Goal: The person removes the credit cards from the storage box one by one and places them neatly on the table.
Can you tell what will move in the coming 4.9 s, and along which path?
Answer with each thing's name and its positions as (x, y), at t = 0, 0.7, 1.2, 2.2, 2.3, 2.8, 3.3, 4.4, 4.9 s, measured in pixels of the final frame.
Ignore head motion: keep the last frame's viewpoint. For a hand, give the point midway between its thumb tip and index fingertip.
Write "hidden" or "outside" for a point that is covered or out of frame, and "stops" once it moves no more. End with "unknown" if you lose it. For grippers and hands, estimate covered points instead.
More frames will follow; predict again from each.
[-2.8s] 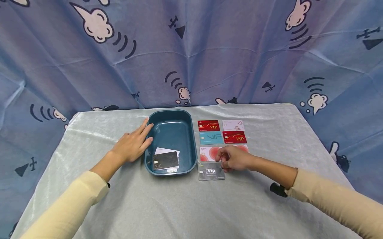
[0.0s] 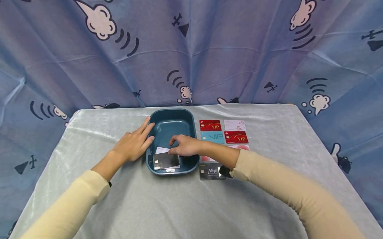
black card with gold VIP lettering: (166, 161) (166, 160) (166, 160) (174, 155) (176, 153) (192, 149) (210, 152) (231, 164) (238, 166)
right hand: (176, 150) (179, 149) (179, 152) (189, 147) (192, 145) (209, 142) (226, 144) (246, 157) (252, 160)

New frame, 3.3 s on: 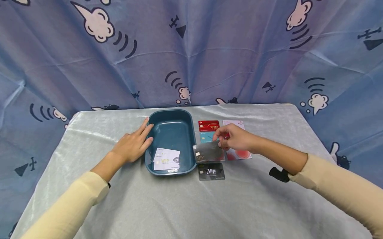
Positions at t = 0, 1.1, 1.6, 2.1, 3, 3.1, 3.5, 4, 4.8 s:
black card with gold VIP lettering: (208, 152) (230, 164) (236, 166) (239, 167) stops
right hand: (224, 144) (244, 157) (251, 159) (252, 161) (233, 140) (225, 137) (204, 133) (188, 139) (177, 151)

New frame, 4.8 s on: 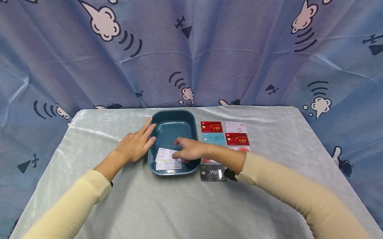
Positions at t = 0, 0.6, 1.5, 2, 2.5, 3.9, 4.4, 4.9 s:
white VIP card with diamond: (168, 157) (167, 161) (166, 160) (166, 160) (167, 158) (199, 160) (211, 177) (218, 186)
right hand: (180, 152) (177, 150) (178, 149) (178, 152) (178, 152) (213, 151) (224, 167) (229, 177)

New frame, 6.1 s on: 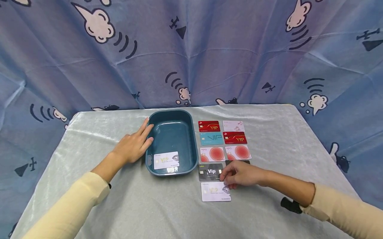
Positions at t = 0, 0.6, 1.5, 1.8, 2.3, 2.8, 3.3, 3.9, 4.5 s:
right hand: (228, 182) (218, 163) (200, 139) (197, 137) (186, 143) (181, 148) stops

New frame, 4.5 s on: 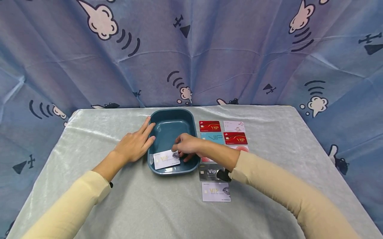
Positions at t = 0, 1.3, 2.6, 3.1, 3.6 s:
white VIP card with diamond: (166, 159) (178, 153) (238, 178) (247, 186) (248, 188)
right hand: (180, 147) (191, 146) (250, 169) (260, 179) (260, 180)

